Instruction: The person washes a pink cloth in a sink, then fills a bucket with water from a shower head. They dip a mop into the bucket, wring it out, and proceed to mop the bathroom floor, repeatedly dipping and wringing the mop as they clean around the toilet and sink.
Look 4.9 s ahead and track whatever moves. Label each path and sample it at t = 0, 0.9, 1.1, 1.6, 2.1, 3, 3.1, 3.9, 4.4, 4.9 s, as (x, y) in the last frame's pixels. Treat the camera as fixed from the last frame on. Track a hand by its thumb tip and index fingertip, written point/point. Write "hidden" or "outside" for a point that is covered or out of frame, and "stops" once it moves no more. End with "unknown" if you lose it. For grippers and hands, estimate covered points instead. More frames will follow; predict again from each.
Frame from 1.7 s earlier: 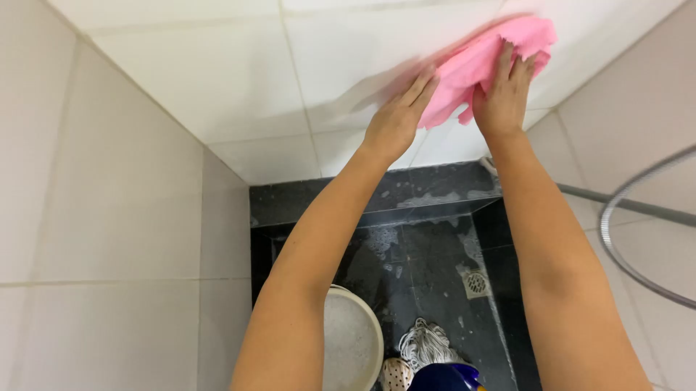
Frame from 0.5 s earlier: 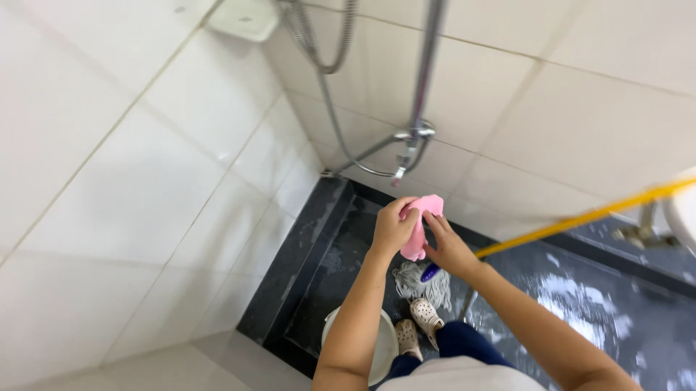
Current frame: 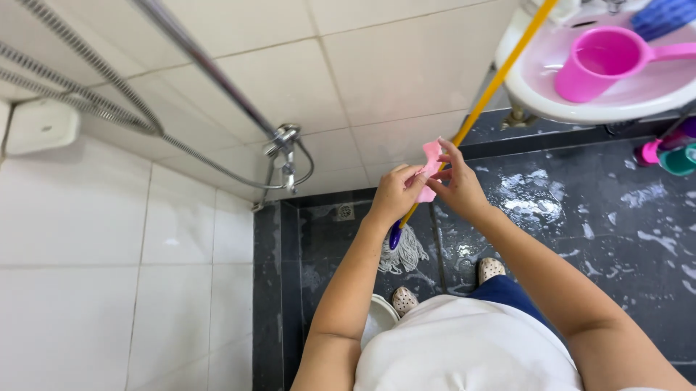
pink cloth: (431, 169) (671, 107) outside outside outside outside outside (671, 29) outside outside
left hand: (426, 175)/(425, 167) (641, 90)/(642, 81) (658, 91)/(660, 78) (676, 42)/(679, 39) outside (667, 30)/(654, 42) (658, 36)/(638, 43) (655, 27)/(640, 11) (683, 23)/(671, 7) (638, 73)/(634, 60)
right hand: (425, 180)/(441, 147) (666, 104)/(674, 89) outside outside outside outside outside (680, 49)/(660, 43) outside (675, 46)/(663, 37)

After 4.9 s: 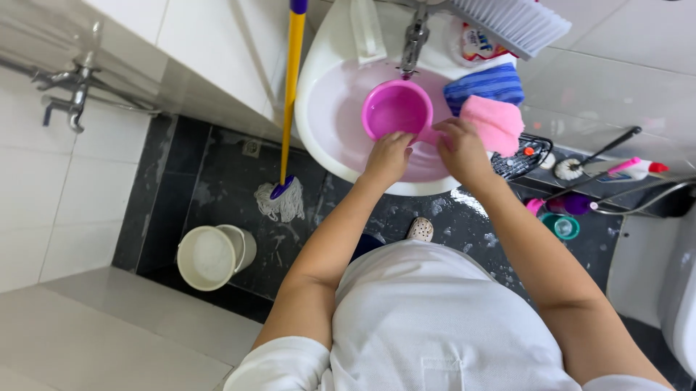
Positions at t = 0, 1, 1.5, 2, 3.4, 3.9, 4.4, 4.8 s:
string mop with yellow handle: (289, 98) (289, 98) (284, 107) (253, 207) (174, 199) (146, 191) (103, 204) (99, 226)
left hand: (411, 149)/(416, 134) (372, 117)/(377, 109) (282, 151)/(282, 141) (265, 221)/(238, 220) (164, 205)/(159, 205) (83, 197)/(84, 199) outside outside
right hand: (442, 139)/(437, 125) (379, 129)/(380, 117) (287, 50)/(290, 29) (232, 228)/(228, 214) (135, 221)/(118, 215) (169, 203)/(159, 191) (86, 226)/(71, 216) (52, 244)/(35, 238)

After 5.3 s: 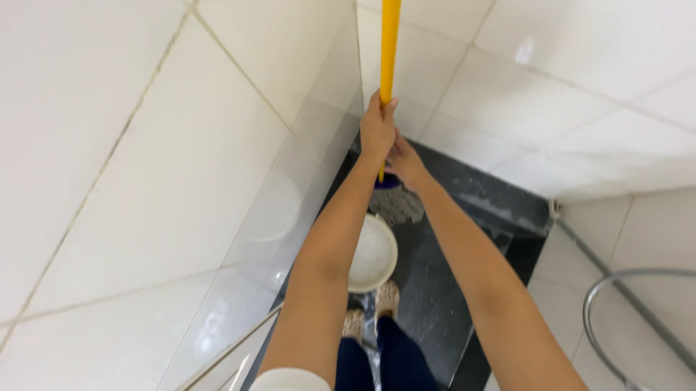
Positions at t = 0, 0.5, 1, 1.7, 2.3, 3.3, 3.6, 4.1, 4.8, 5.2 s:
string mop with yellow handle: (386, 103) (378, 124) (393, 147) stops
cream plastic bucket: (368, 253) (368, 253) (368, 253) (385, 258) (410, 289) (413, 290) (411, 290) (412, 293) (427, 275) (416, 263)
left hand: (395, 99)/(385, 88) (380, 142)/(379, 129) (360, 248)/(358, 244) (354, 276)/(351, 276) (411, 302)/(405, 302) (427, 296)/(423, 298) (430, 301)/(427, 304) (438, 310)/(433, 313) (473, 306)/(467, 305) (467, 293)/(459, 292)
right hand: (383, 148)/(391, 125) (377, 169)/(381, 149) (389, 251)/(393, 243) (403, 295)/(414, 287) (417, 328)/(426, 323) (421, 324)/(424, 316) (423, 323)/(423, 317) (426, 327)/(426, 317) (440, 307)/(442, 301) (431, 298)/(430, 290)

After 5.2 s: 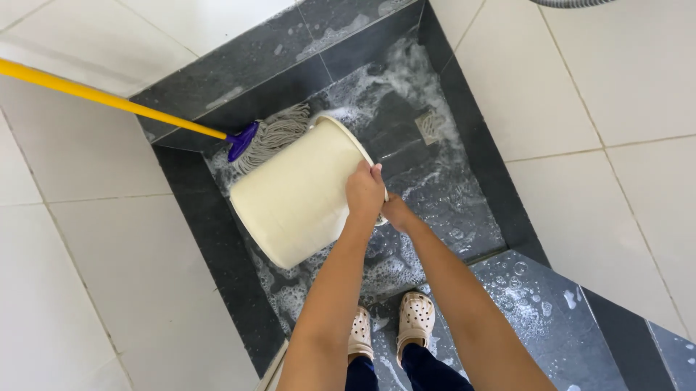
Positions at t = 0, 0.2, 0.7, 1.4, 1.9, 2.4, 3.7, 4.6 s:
cream plastic bucket: (307, 192) (324, 195) (405, 154) (457, 146) (457, 146) (457, 146) (410, 131) (366, 134)
left hand: (379, 164)/(372, 173) (384, 169)/(377, 180) (383, 202)/(380, 206) (619, 25)/outside outside (485, 21)/(482, 7) (378, 166)/(380, 158) (382, 177)/(382, 164)
right hand: (374, 205)/(368, 198) (392, 206)/(384, 197) (424, 215)/(417, 205) outside outside (469, 23)/(457, 23) (432, 171)/(432, 172) (401, 165)/(405, 156)

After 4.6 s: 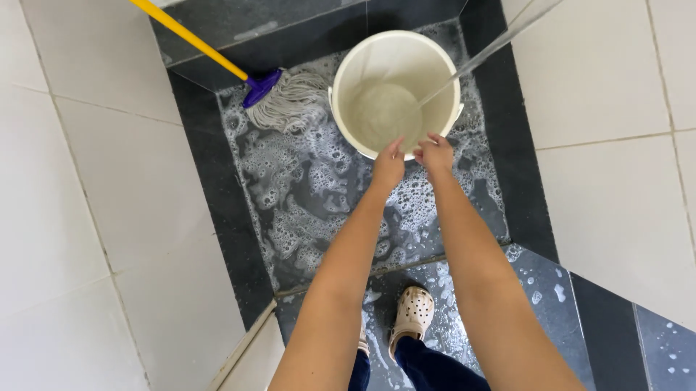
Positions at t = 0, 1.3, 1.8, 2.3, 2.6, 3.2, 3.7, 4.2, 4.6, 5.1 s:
cream plastic bucket: (395, 96) (406, 156) (457, 198) (419, 176) (386, 174) (381, 174) (396, 145) (391, 117) (396, 126) (396, 126)
left hand: (400, 151)/(402, 137) (389, 199)/(389, 190) (386, 185)/(381, 171) (335, 172)/(330, 161) (296, 189)/(299, 176) (404, 229)/(409, 214) (398, 211)/(406, 204) (393, 194)/(395, 184) (390, 176)/(388, 162) (362, 220)/(366, 180)
right hand: (422, 142)/(428, 133) (448, 163)/(450, 167) (427, 185)/(429, 161) (404, 219)/(395, 192) (364, 224)/(355, 200) (422, 199)/(425, 203) (411, 196)/(428, 192) (414, 173)/(414, 168) (444, 171)/(441, 159) (505, 198)/(495, 173)

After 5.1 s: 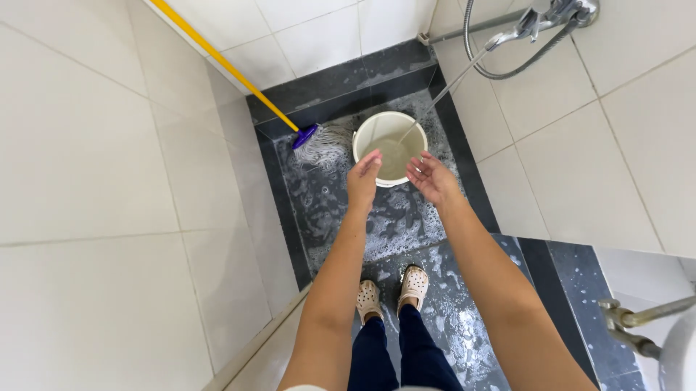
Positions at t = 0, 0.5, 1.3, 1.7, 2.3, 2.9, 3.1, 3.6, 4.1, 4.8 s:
string mop with yellow handle: (223, 62) (223, 62) (223, 62) (223, 62) (223, 62) (223, 62) outside outside outside (61, 28)
left hand: (378, 159)/(378, 150) (371, 165)/(372, 155) (338, 196)/(337, 184) (309, 185)/(309, 175) (233, 91)/(232, 83) outside outside outside outside (249, 44)/(239, 44)
right hand: (425, 159)/(422, 152) (432, 169)/(429, 161) (391, 189)/(387, 180) (358, 179)/(356, 171) (276, 109)/(272, 107) (212, 17)/(209, 21) (200, 10)/(200, 15) outside outside outside

